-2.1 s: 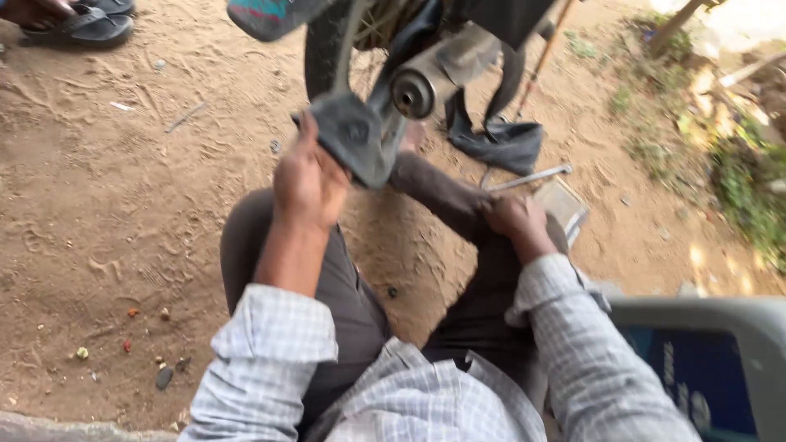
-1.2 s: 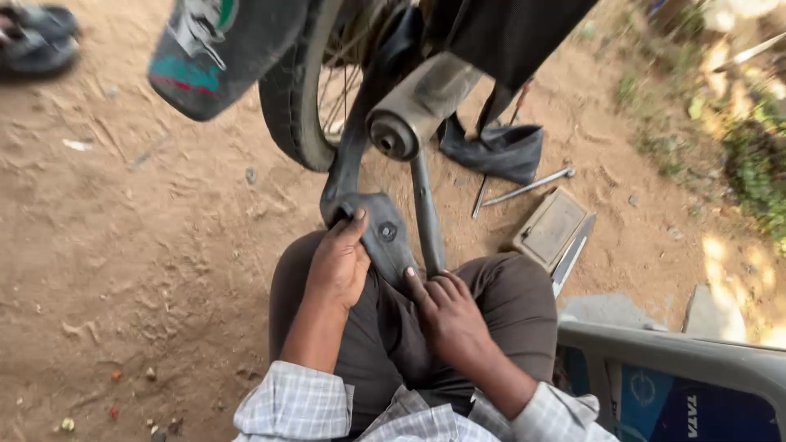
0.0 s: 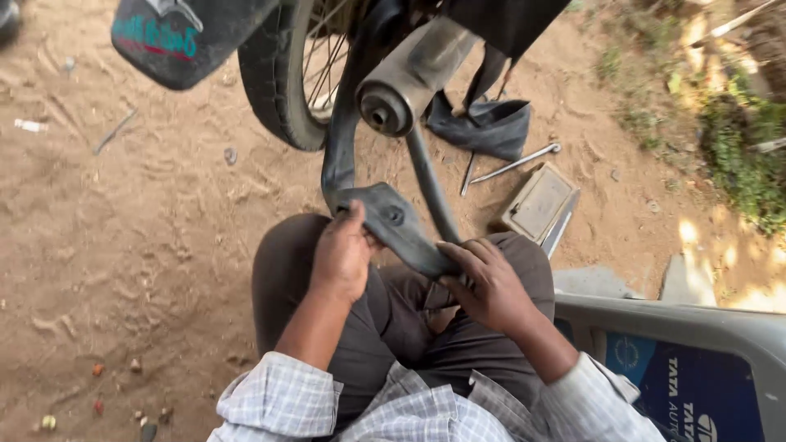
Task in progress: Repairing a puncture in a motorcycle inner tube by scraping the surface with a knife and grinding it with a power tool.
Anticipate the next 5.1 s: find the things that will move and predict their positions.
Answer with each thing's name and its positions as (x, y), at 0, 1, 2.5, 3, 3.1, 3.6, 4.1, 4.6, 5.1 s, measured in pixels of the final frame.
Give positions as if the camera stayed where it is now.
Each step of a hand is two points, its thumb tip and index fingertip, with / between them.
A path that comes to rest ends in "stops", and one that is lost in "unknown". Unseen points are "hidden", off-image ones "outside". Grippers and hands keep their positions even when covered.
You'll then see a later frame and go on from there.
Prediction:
black rubber inner tube: (387, 212) (400, 212) (291, 193) (391, 212) (387, 210) (314, 209) (341, 202) (337, 204) (335, 206)
red power drill with grinding stone: hidden hidden outside (749, 349) (717, 335) (573, 270) (469, 267) (453, 269) (455, 268)
left hand: (354, 204)/(372, 203) (371, 193)/(390, 190) (254, 195)/(278, 192) (355, 200)/(380, 183) (344, 202)/(369, 186) (262, 209)/(293, 188) (300, 208)/(327, 199) (309, 207)/(334, 201) (306, 208)/(325, 215)
right hand: (440, 286)/(438, 244) (431, 295)/(430, 255) outside unknown

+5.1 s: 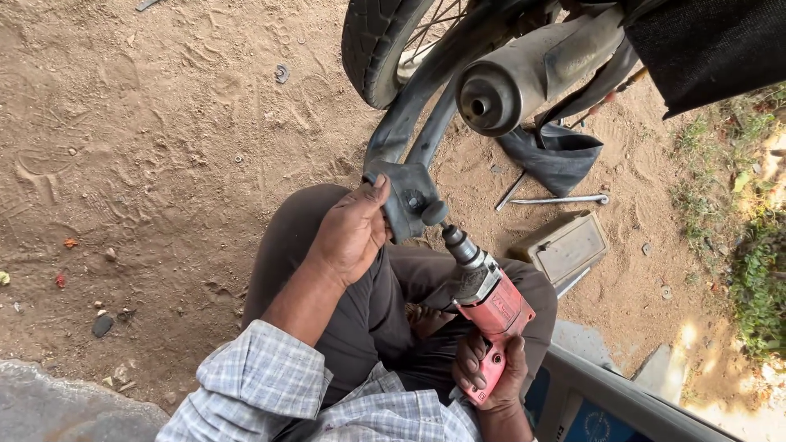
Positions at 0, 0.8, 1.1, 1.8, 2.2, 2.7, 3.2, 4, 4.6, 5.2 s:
left hand: (375, 181)/(390, 196) (377, 179)/(397, 191) (370, 191)/(385, 201) (374, 178)/(395, 190) (375, 174)/(388, 190) (374, 176)/(375, 202) (373, 176)/(376, 200) (376, 177)/(378, 201) (375, 179)/(391, 192) (381, 180)/(382, 201)

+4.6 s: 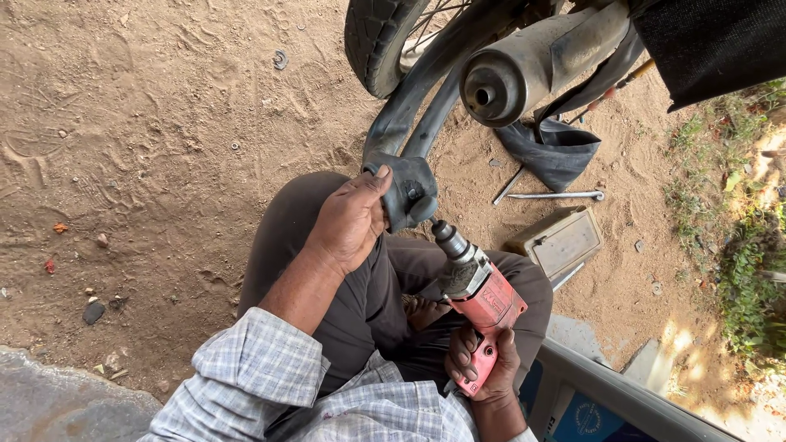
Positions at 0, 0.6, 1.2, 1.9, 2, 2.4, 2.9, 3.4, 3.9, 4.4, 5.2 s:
black rubber inner tube: (408, 184) (411, 187) (417, 181) (539, 75) (533, 85) (534, 91) (504, 80) (515, 84) (508, 86) (517, 95) (517, 104)
red power drill with grinding stone: (484, 293) (481, 298) (494, 297) (534, 297) (535, 302) (531, 296) (558, 316) (515, 320) (546, 266) stops
left hand: (378, 171)/(394, 185) (384, 172)/(384, 193) (392, 168)/(412, 171) (537, 55)/(521, 60) (541, 62)/(519, 67) (547, 139)/(526, 97) (512, 137)/(498, 82) (521, 134)/(504, 77) (518, 136)/(496, 75) (533, 75)/(485, 92) (519, 59)/(475, 87)
right hand: (515, 329)/(473, 345) (513, 332)/(473, 348) (536, 340)/(481, 346) (576, 349)/(529, 351) (575, 351)/(529, 352) (570, 347)/(525, 347) (543, 360)/(559, 349) (509, 377)/(552, 342) (548, 293)/(596, 261) (495, 170)/(535, 121) (514, 175)/(535, 126)

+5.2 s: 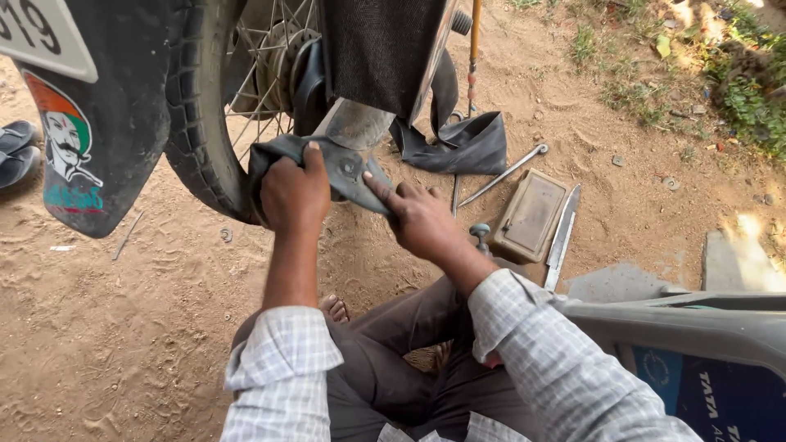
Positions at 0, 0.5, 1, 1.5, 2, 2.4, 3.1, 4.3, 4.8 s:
red power drill with grinding stone: (486, 258) (486, 258) (486, 258) (506, 315) (522, 273) (458, 261) (419, 241) stops
left hand: (314, 143)/(310, 176) (307, 146)/(280, 181) (363, 183)/(315, 141) (364, 185)/(313, 133) (360, 190)/(309, 140) (365, 186)/(308, 140) (360, 181)/(306, 134) stops
right hand: (385, 212)/(367, 172) (371, 195)/(375, 195) (373, 198)/(384, 193) (513, 383)/(538, 316) (544, 342)/(537, 321) (507, 297)/(463, 313) (458, 259)/(428, 285) stops

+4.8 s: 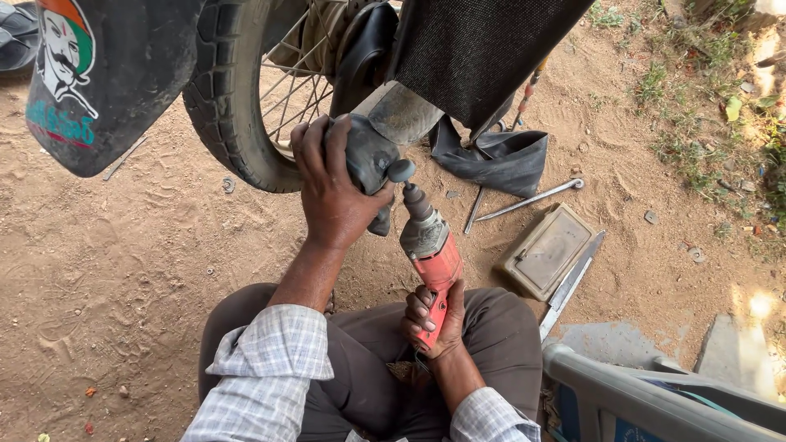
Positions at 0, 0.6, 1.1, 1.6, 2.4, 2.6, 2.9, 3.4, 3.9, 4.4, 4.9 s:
black rubber inner tube: (371, 155) (370, 153) (371, 154) (372, 156) (337, 188) (305, 231) (338, 250) (317, 241) (324, 243) stops
red power drill with grinding stone: (432, 252) (431, 254) (433, 253) (434, 255) (478, 290) (471, 310) (446, 323) stops
left hand: (391, 180)/(346, 120) (391, 186)/(346, 119) (396, 181)/(347, 119) (396, 183)/(346, 118) (318, 189)/(330, 208) (257, 228)/(284, 223) (301, 247)/(328, 238) (280, 248)/(309, 236) (309, 258)/(322, 243) stops
right hand: (467, 281)/(431, 303) (465, 283)/(430, 306) (466, 283)/(431, 303) (470, 286)/(434, 306) (515, 336)/(466, 351) (511, 354)/(461, 371) (486, 361)/(440, 383) (482, 359)/(441, 384) (477, 356)/(438, 381) stops

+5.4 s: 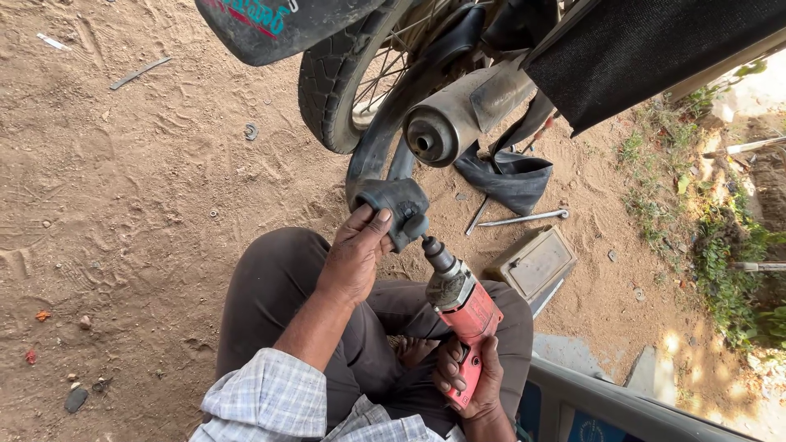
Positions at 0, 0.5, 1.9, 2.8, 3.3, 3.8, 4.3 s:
left hand: (383, 212)/(391, 216) (382, 210)/(393, 211) (380, 207)/(393, 202) (388, 214)/(402, 211) (381, 210)/(393, 207) (378, 207)/(391, 202) (375, 208)/(390, 200)

